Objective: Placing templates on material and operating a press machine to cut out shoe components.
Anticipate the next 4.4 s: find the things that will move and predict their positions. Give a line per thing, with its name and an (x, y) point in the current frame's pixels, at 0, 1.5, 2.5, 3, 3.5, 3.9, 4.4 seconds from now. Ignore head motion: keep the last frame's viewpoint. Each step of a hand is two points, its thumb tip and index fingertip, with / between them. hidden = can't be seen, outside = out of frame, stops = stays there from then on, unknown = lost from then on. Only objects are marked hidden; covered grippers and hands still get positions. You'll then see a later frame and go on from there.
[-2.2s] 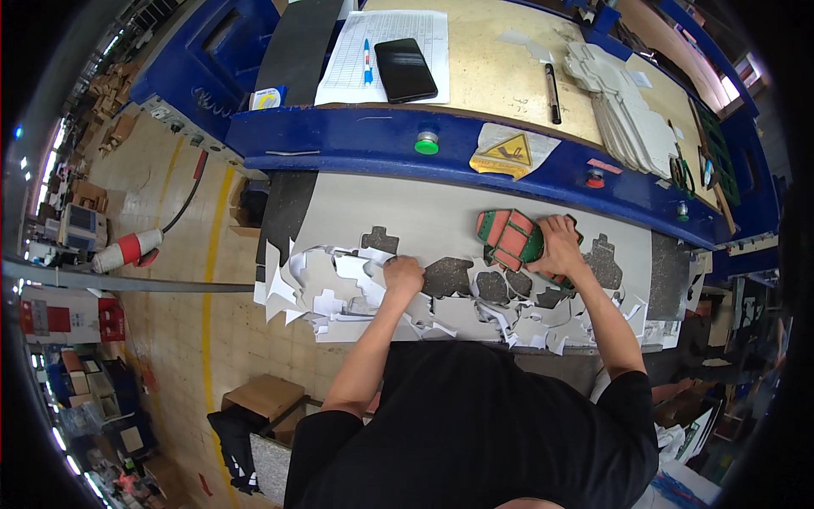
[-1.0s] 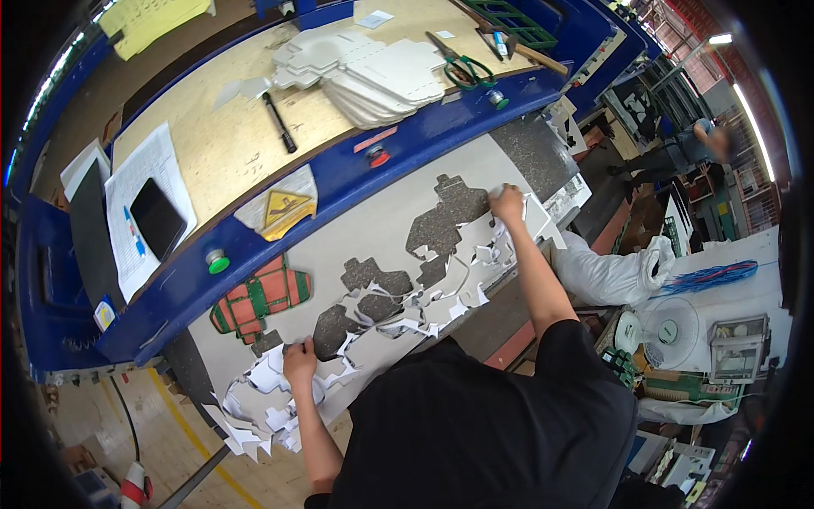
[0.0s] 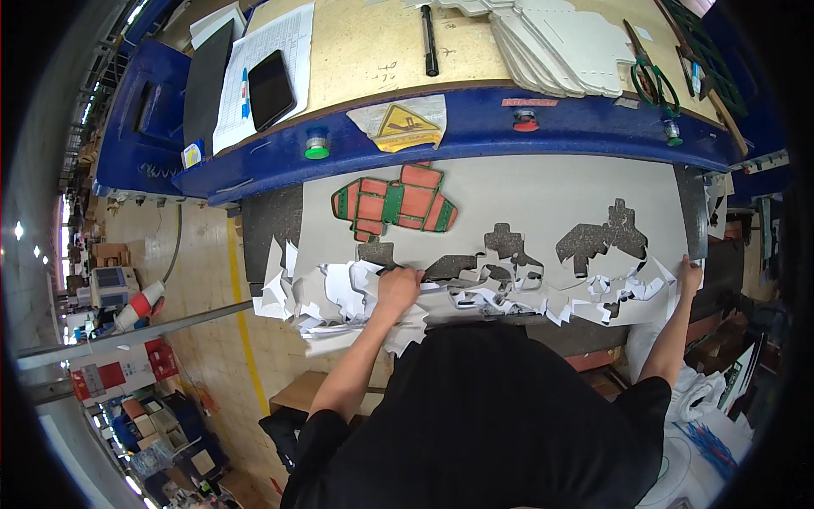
green and red cutting die: (394, 204) (379, 204) (352, 203) (340, 214) (337, 218) (337, 219) (329, 232)
large grey cardboard sheet with cutouts: (496, 242) (447, 252) stops
left hand: (423, 272)/(411, 281) (279, 254)/(282, 250) (316, 245)/(297, 198) (312, 260)/(291, 216) (312, 264)/(290, 223) (312, 263)/(288, 222) (308, 268)/(287, 228)
right hand: (684, 253)/(687, 265) (366, 221)/(388, 205) (398, 226)/(391, 180) (390, 231)/(377, 185) (387, 234)/(374, 189) (386, 232)/(375, 186) (387, 234)/(384, 183)

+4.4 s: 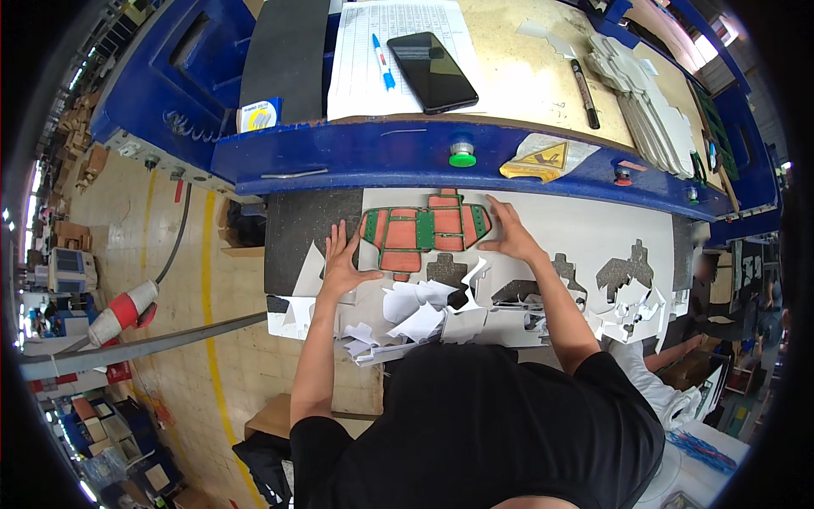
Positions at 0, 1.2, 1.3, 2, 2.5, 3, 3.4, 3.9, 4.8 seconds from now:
green and red cutting die: (425, 230) (425, 230) (425, 230) (425, 230) (425, 230) (426, 237) (424, 234) (528, 251) (519, 234)
dark speckled sliding press table: (468, 272) (468, 272) (468, 272) (473, 273) (475, 269) (479, 286) stops
left hand: (381, 275)/(360, 228) (430, 363)/(428, 353) (429, 364)/(427, 353) (424, 356)/(415, 335) (424, 365)/(416, 342) (347, 227)/(349, 216) (371, 210)/(374, 188) (381, 213)/(380, 194) (483, 262)/(477, 223)
right hand: (482, 247)/(487, 198) (482, 366)/(489, 370) (482, 374)/(489, 378) (528, 350)/(555, 332) (529, 359)/(551, 331) (391, 260)/(408, 233) (375, 252)/(380, 211) (534, 242)/(556, 230) (572, 262)/(576, 248)

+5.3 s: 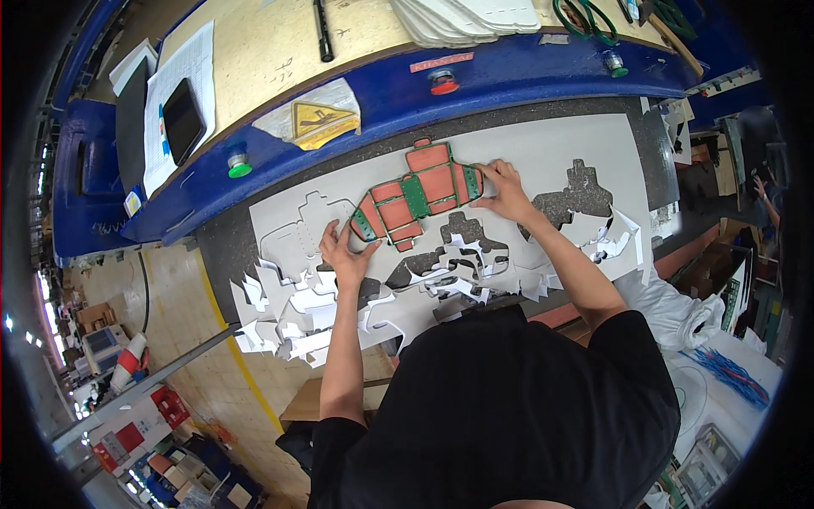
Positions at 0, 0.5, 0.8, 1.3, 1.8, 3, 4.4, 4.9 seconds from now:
dark speckled sliding press table: (435, 235) (435, 235) (435, 235) (435, 235) (435, 235) (435, 235) (428, 292) (429, 294)
left hand: (378, 244)/(352, 222) (378, 261)/(355, 238) (376, 257)/(349, 234) (379, 260)/(353, 235) (385, 254)/(357, 228) (382, 252)/(356, 226) (483, 321)/(475, 307) (481, 323)/(473, 311)
right hand: (473, 206)/(475, 167) (476, 217)/(472, 177) (472, 212)/(468, 173) (469, 214)/(469, 176) (473, 210)/(472, 174) (474, 211)/(474, 175) (628, 239)/(629, 218) (487, 322)/(493, 306)

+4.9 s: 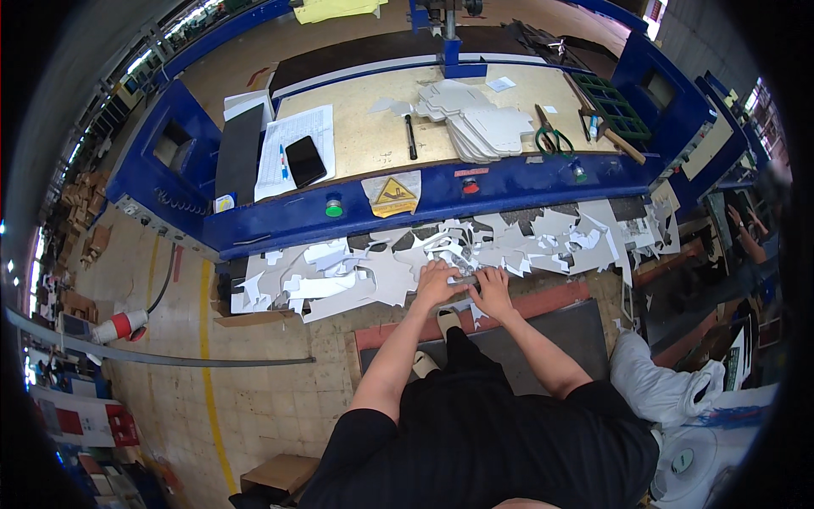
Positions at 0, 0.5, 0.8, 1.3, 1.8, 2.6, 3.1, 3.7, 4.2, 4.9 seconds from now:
green and red cutting die: hidden hidden (404, 208) (418, 189) (419, 186) (505, 188) (502, 181) stops
dark speckled sliding press table: (422, 255) (423, 257) (422, 255) (447, 271) stops
left hand: (466, 287)/(459, 277) (458, 283)/(456, 271) (456, 290)/(459, 278) (362, 192)/(360, 181) unknown
right hand: (471, 288)/(476, 273) (468, 291)/(473, 269) (473, 294)/(477, 269) (401, 226)/(394, 196) (403, 214)/(389, 182) (539, 172)/(523, 195) (542, 187)/(545, 181) (540, 185)/(538, 172) (543, 184)/(542, 179) (538, 179)/(537, 175)

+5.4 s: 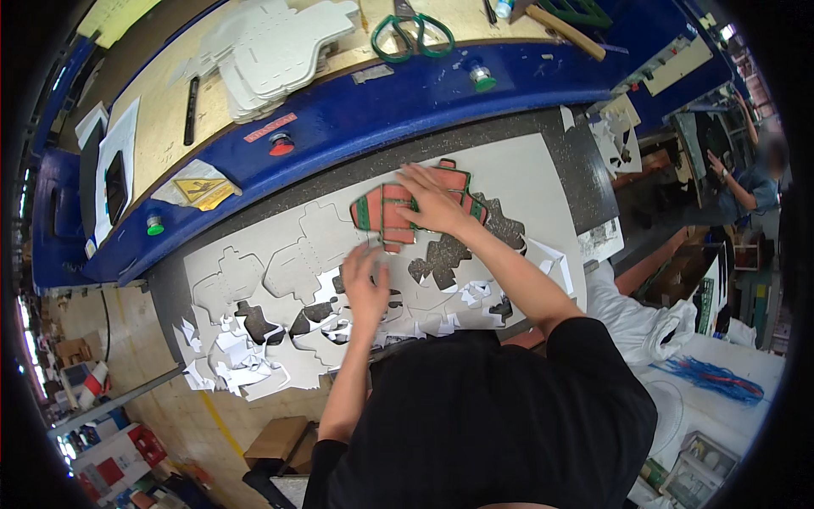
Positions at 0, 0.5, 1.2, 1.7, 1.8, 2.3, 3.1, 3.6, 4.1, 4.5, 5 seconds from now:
green and red cutting die: (420, 207) (415, 208) (413, 208) (416, 203) (412, 197) (393, 207) (427, 189) (420, 186) stops
small white zigzag cardboard scrap: hidden (444, 279) (275, 225) stops
left hand: (387, 271)/(382, 254) (430, 258)/(439, 263) (349, 270)/(320, 250) (386, 258)/(358, 235) (375, 245)/(349, 222) (390, 259)/(356, 234) (380, 225)/(367, 184) (364, 217)/(358, 186) (368, 220)/(358, 189) (359, 218)/(355, 188) (355, 215)/(354, 188)
right hand: (402, 211)/(402, 171) (455, 231)/(462, 180) (457, 222)/(454, 165) (461, 206)/(468, 164) (460, 208)/(467, 169) (446, 221)/(451, 226) (468, 190)/(469, 206) (462, 191)/(459, 208) (477, 173)/(475, 161) (473, 186)/(470, 173) (473, 188)/(475, 180)

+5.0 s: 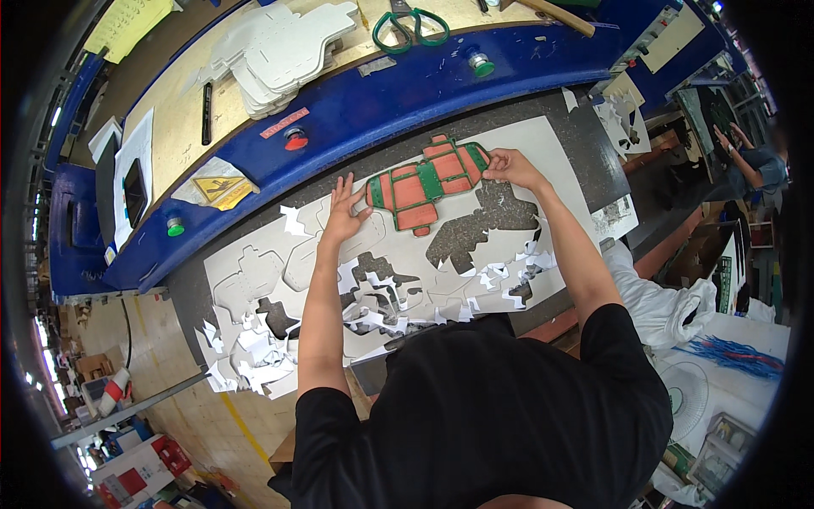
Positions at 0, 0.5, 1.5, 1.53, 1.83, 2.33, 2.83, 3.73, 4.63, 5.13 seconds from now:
green and red cutting die: (429, 181) (424, 186) (430, 198) (434, 199) (425, 190) (421, 185) (423, 185) (474, 163) (533, 153) (537, 154)
left hand: (371, 211)/(368, 184) (369, 218)/(366, 191) (372, 227)/(369, 199) (374, 227)/(370, 199) (367, 220)/(365, 192) (363, 215)/(363, 187) (371, 218)/(364, 181) (447, 216)/(435, 198) (581, 229)/(574, 222) (607, 273)/(605, 259)
right hand: (482, 175)/(483, 167) (480, 177)/(480, 170) (489, 185)/(484, 179) (491, 185)/(486, 180) (482, 176)/(477, 171) (480, 172)/(476, 162) (482, 172)/(478, 161) (505, 137)/(508, 137) (564, 153)/(557, 143) (541, 162)/(550, 141)

